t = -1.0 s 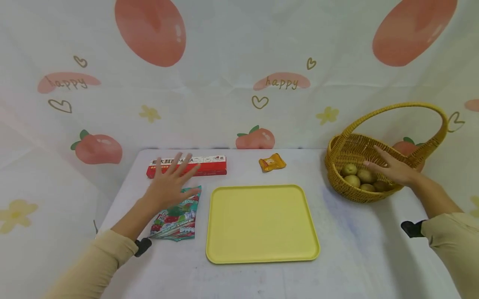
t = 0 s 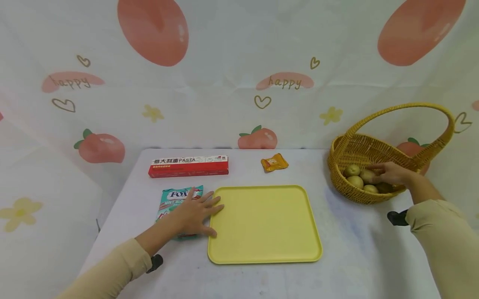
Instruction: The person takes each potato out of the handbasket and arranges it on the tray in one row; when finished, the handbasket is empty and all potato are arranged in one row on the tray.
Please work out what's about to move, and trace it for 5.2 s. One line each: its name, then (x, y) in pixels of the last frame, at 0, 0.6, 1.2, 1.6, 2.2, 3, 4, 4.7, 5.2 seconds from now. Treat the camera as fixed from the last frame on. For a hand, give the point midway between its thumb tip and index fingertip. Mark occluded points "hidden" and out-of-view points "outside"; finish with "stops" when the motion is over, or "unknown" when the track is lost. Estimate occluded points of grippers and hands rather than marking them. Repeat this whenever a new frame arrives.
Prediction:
large round potato: (368, 176) (369, 174) (360, 171) (309, 190) (246, 202) (224, 197) stops
right hand: (371, 174) (372, 171) (360, 171) (305, 191) (242, 202) (225, 198) (348, 169) (364, 169) (358, 172)

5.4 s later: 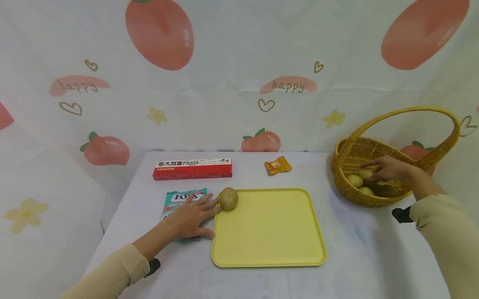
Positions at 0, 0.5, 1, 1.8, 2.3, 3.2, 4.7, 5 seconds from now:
small yellow potato: (366, 174) (363, 172) (290, 192) (246, 198) stops
right hand: (364, 173) (362, 172) (287, 193) (242, 200) (266, 197) (353, 170) stops

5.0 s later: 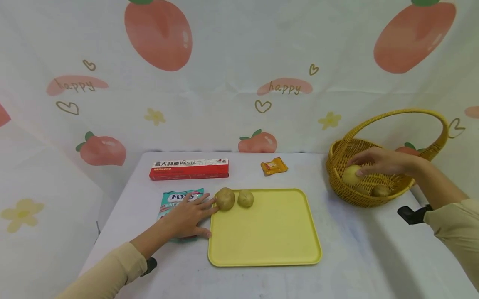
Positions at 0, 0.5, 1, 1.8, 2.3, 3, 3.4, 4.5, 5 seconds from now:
oval yellow potato: (352, 174) (304, 185) (264, 198) stops
right hand: (350, 171) (302, 182) (262, 197) (263, 197) (296, 189) (367, 163) (378, 167) (378, 176) unknown

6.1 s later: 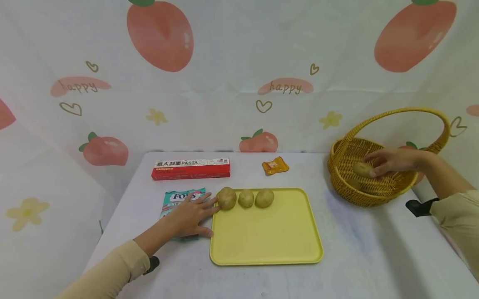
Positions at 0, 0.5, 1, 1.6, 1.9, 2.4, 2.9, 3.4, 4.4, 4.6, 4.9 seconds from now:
dark brown potato: (364, 169) (333, 171) (288, 196) (278, 196) stops
small pale potato: (354, 184) (354, 184) (354, 184) (354, 184) (354, 184) (354, 184) (354, 184) (354, 184) (351, 176) (354, 172) (349, 173)
right hand: (367, 167) (334, 173) (287, 197) (281, 197) (293, 191) (333, 176) (354, 173) (353, 179) (346, 178) (351, 171) (345, 171)

